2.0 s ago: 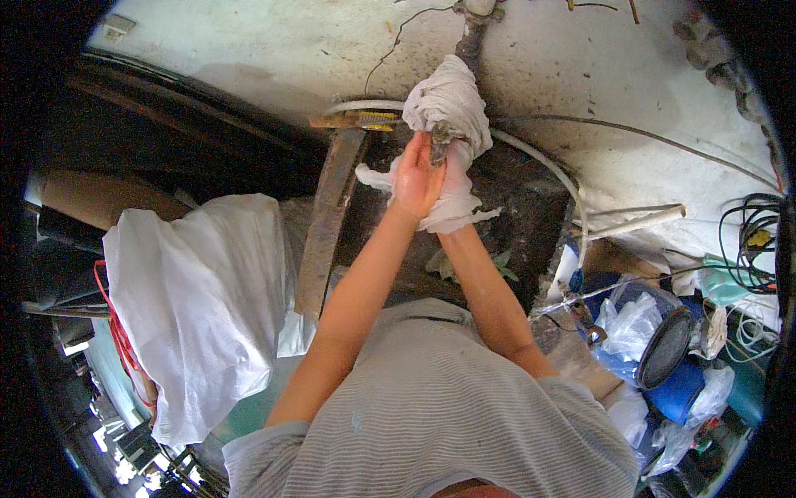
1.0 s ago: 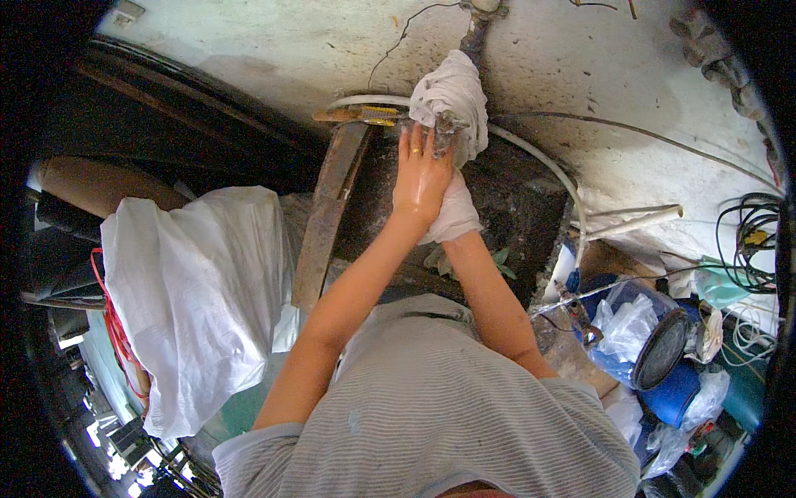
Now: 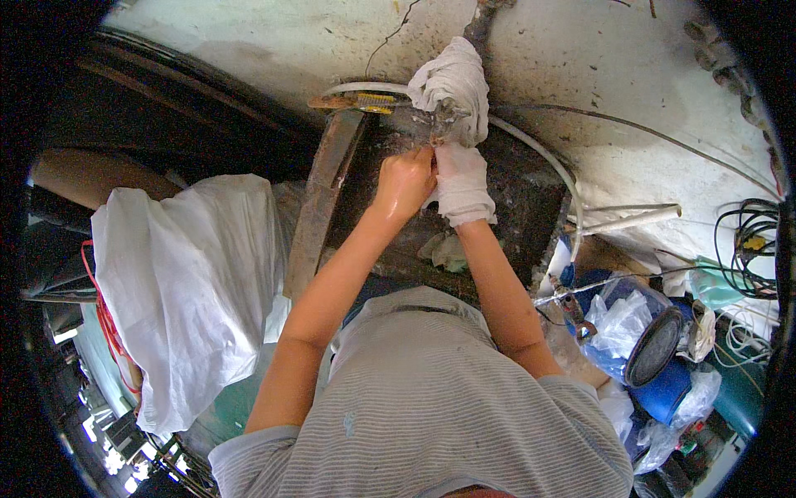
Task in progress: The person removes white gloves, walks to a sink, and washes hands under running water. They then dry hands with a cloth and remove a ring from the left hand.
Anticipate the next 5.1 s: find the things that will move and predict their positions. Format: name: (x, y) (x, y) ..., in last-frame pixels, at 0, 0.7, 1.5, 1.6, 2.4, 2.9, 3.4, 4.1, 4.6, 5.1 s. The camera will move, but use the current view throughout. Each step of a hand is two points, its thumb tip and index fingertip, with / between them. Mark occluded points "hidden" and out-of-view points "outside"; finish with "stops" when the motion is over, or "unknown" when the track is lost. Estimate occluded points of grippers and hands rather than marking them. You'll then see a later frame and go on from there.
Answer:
white wiping cloth: (463, 184) (453, 186) (461, 190) (462, 191) (462, 193) (464, 196) (467, 201) (472, 181) (474, 192) (475, 193)
left hand: (437, 165)/(426, 161) (429, 157)/(425, 144) (436, 157)/(441, 146) (431, 155)/(439, 147) (408, 198)/(437, 160) (423, 205)/(451, 161) (416, 194)/(456, 164) (412, 201)/(423, 192) (432, 211)/(448, 204) (417, 208)/(426, 206)
right hand: (437, 159)/(443, 159) (431, 159)/(434, 155) (430, 170)/(429, 164) (431, 170)/(431, 162) (436, 168)/(433, 162) (460, 157)/(438, 155) (458, 166)/(445, 164) (440, 159)/(446, 160) (453, 160)/(444, 152) (450, 166)/(444, 162)

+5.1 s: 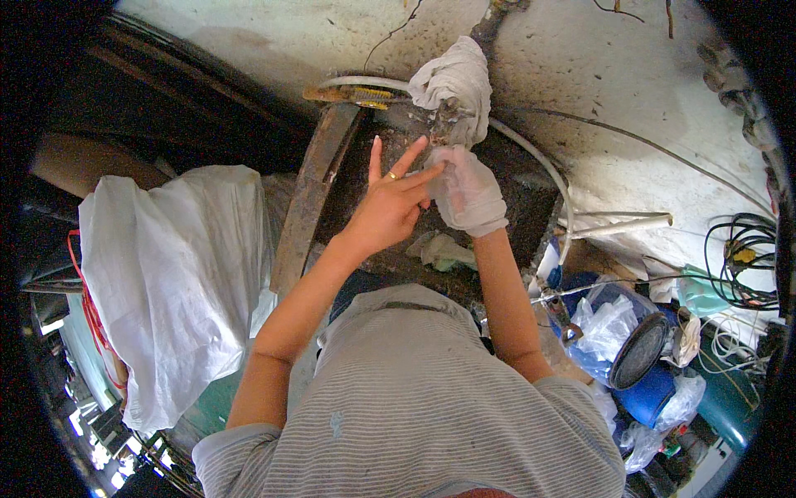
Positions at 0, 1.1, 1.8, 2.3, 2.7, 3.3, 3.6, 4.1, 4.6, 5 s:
white wiping cloth: (469, 193) (464, 196) (465, 189) (466, 188) (460, 188) (479, 195) (467, 196) (455, 166) (467, 215) (480, 231)
left hand: (411, 206)/(420, 205) (425, 206)/(430, 215) (415, 207)/(417, 208) (434, 201)/(441, 201) (440, 141)/(456, 134) (487, 166)/(499, 153) (447, 136)/(450, 126) (460, 142)/(456, 129) (450, 159)/(446, 155) (471, 151)/(464, 153)
right hand: (445, 165)/(439, 161) (460, 160)/(435, 148) (442, 163)/(434, 162) (438, 168)/(434, 154) (462, 144)/(446, 128) (470, 160)/(465, 146) (449, 171)/(457, 144) (431, 153)/(429, 115) (471, 220)/(474, 215) (507, 259)/(511, 260)

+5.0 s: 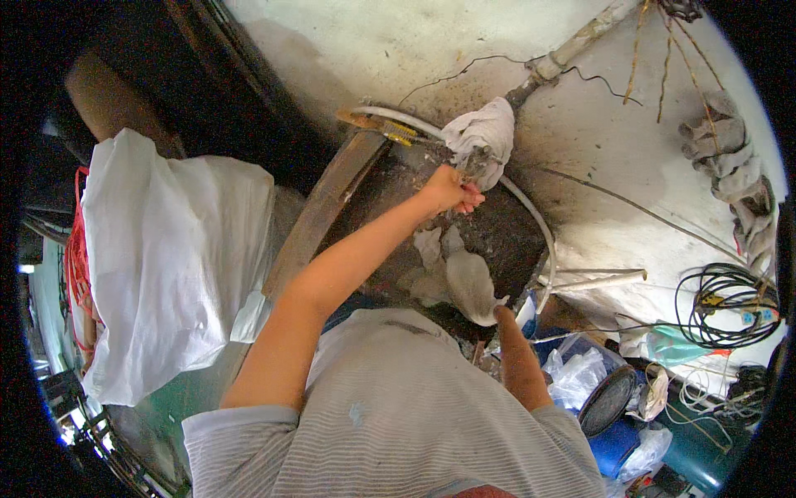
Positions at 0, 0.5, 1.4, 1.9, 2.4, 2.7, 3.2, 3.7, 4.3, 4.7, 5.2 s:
white wiping cloth: (465, 276) (486, 245) (490, 118) stops
left hand: (480, 197)/(474, 198) (450, 184)/(453, 187) (451, 188)/(456, 191) (431, 181)/(434, 183) (429, 180)/(433, 177) (433, 184)/(437, 184) (437, 190)/(442, 187) (429, 183)/(435, 183) (438, 190)/(443, 185) (442, 183)/(438, 173) (442, 184)/(440, 177)
right hand: (489, 304)/(491, 306) (530, 224)/(530, 221) (464, 199)/(463, 195) (441, 190)/(444, 192) (443, 182)/(444, 184) (443, 191)/(441, 186) (444, 186)/(445, 186) (441, 189)/(441, 186) (449, 186)/(450, 189) (450, 190)/(447, 190) (439, 187)/(454, 189)

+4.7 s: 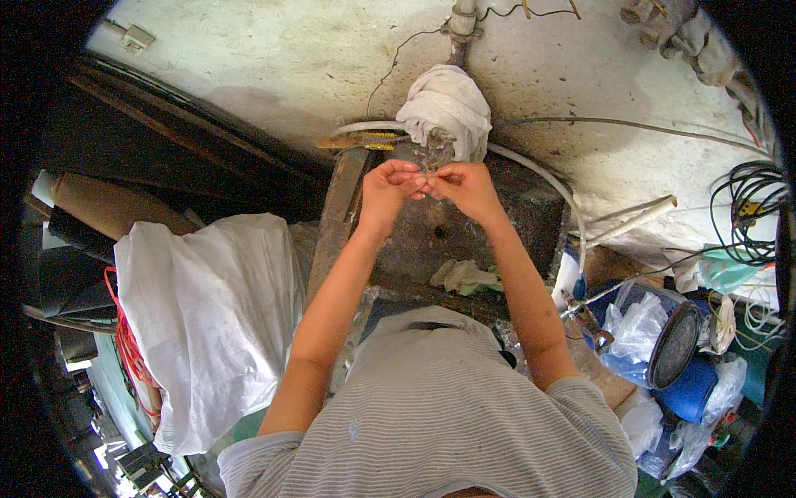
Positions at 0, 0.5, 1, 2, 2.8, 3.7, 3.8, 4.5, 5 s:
right hand: (432, 180)/(431, 181) (422, 181)/(438, 178) (427, 179)/(432, 179) (435, 184)/(443, 180) (430, 182)/(433, 181) (447, 199)/(443, 196) stops

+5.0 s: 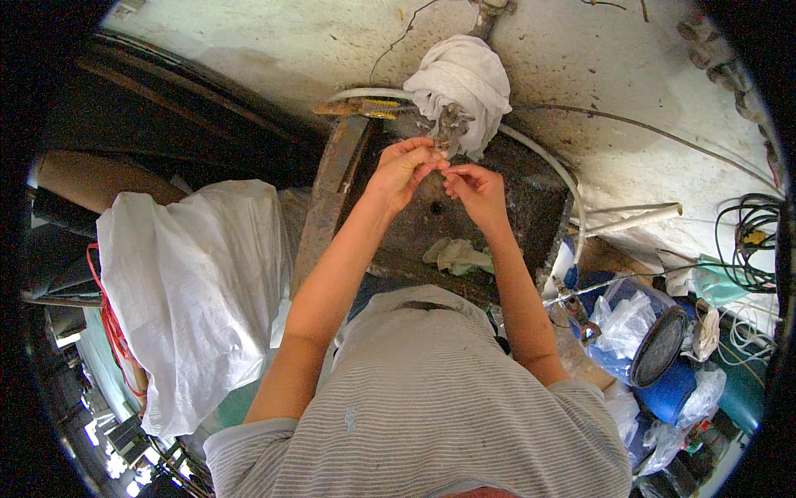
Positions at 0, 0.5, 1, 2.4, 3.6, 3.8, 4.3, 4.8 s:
left hand: (433, 151)/(432, 142) (436, 157)/(433, 147) (431, 154)/(424, 147) (439, 158)/(448, 155) (440, 156)/(446, 150) (439, 158)/(445, 151) (440, 154)/(446, 150) (444, 154)/(439, 154)
right hand: (449, 175)/(445, 174) (452, 181)/(446, 178) (450, 177)/(445, 173) (499, 157)/(490, 186) (495, 156)/(480, 188) (494, 154)/(482, 188) (497, 154)/(483, 187) (513, 158)/(504, 190)

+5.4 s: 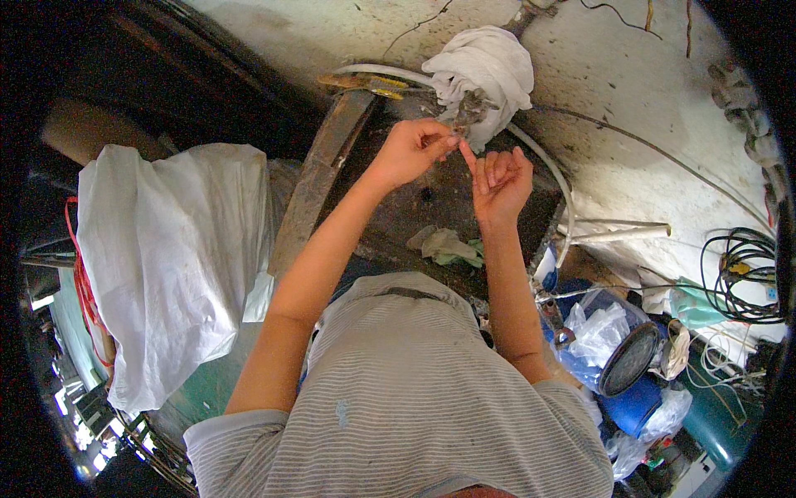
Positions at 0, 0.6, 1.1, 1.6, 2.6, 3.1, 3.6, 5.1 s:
left hand: (454, 145)/(452, 143) (430, 141)/(422, 138) (391, 133)/(385, 136) (406, 141)/(418, 144) (429, 137)/(424, 134) (453, 148)/(441, 137) (457, 147)/(446, 144) (424, 126)/(431, 130)
right hand: (520, 149)/(507, 179) (483, 134)/(469, 166) (446, 122)/(446, 141) (447, 128)/(443, 139) (438, 141)/(434, 140) (456, 141)/(454, 140) (462, 139)/(459, 137) (459, 139)/(446, 139)

